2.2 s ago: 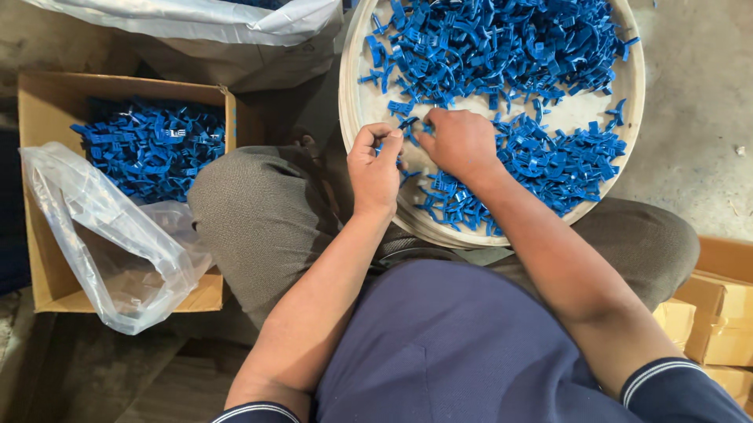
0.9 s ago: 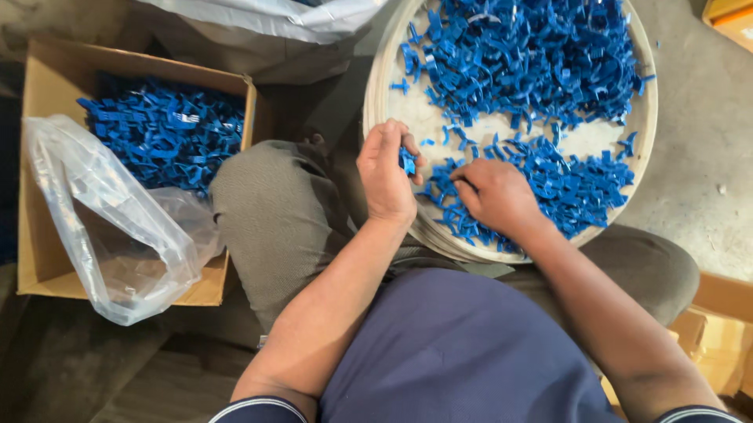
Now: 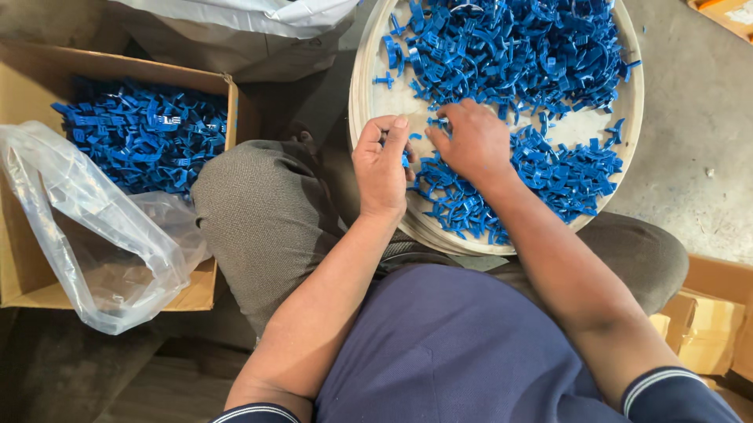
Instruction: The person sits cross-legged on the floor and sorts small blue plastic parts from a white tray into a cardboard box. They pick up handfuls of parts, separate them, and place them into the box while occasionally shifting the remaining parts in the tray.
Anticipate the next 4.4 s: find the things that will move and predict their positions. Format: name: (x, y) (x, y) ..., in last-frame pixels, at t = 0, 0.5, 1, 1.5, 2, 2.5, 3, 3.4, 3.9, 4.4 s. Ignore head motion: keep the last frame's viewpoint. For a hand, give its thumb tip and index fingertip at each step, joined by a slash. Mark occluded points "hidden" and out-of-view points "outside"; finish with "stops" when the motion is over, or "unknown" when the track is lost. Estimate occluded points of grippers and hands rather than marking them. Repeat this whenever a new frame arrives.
left hand: (401, 121)/(405, 128) (415, 128)/(410, 133) (418, 132)/(414, 136) (416, 135)/(413, 136) (400, 129)/(402, 132) (392, 124)/(399, 130) (393, 121)/(399, 126) (393, 123)/(399, 128) (391, 123)/(398, 128) (364, 122)/(394, 119)
right hand: (431, 129)/(441, 115) (455, 149)/(463, 149) (463, 145)/(472, 142) (436, 136)/(436, 106) (424, 151)/(426, 108) (426, 144)/(429, 131) (416, 159)/(412, 116) (414, 151)/(401, 120) (413, 154)/(418, 137) (424, 132)/(423, 107)

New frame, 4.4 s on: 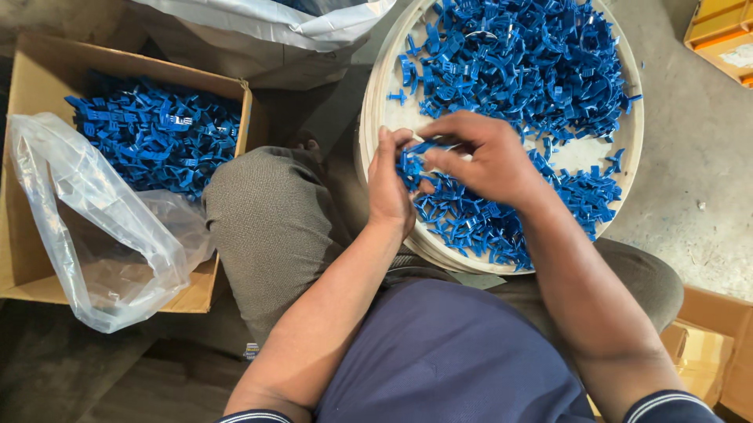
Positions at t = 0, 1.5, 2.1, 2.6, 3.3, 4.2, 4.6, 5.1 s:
handful of blue plastic parts: (408, 167) (404, 167) (410, 168) (408, 169) (416, 172) (399, 156) outside hidden
left hand: (381, 135)/(408, 135) (404, 138)/(412, 141) (395, 137)/(408, 138) (391, 136)/(412, 136) (428, 149)/(424, 150) (419, 138)/(418, 133) outside (461, 129)/(456, 96)
right hand: (438, 149)/(439, 125) (404, 123)/(408, 92) (422, 160)/(425, 147) (456, 151)/(449, 132) (474, 178)/(476, 173) (480, 212)/(485, 214) (485, 205)/(489, 201) (499, 196)/(498, 176)

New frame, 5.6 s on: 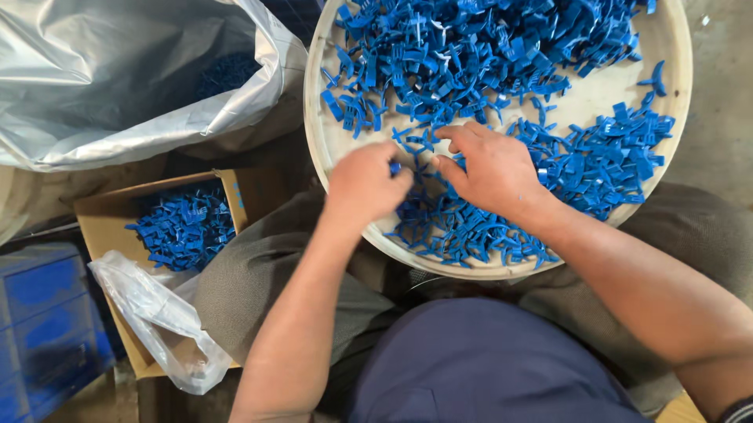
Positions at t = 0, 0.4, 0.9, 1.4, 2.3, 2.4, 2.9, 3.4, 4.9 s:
handful of blue plastic parts: (394, 169) (378, 164) (379, 168) hidden hidden hidden (414, 191) (372, 128) (388, 165)
left hand: (407, 176)/(399, 166) (379, 170)/(382, 146) (391, 168)/(379, 141) (430, 172)/(429, 163) (386, 190)/(394, 170) (387, 191)/(396, 169) (412, 157)/(424, 175) (384, 131)/(385, 122) (392, 134)/(399, 132)
right hand: (436, 163)/(436, 139) (423, 169)/(426, 153) (450, 179)/(460, 171) (442, 189)/(447, 182) (445, 187)/(450, 169) (446, 183)/(452, 168) (442, 176)/(437, 168) (458, 208)/(473, 196) (429, 190)/(424, 149)

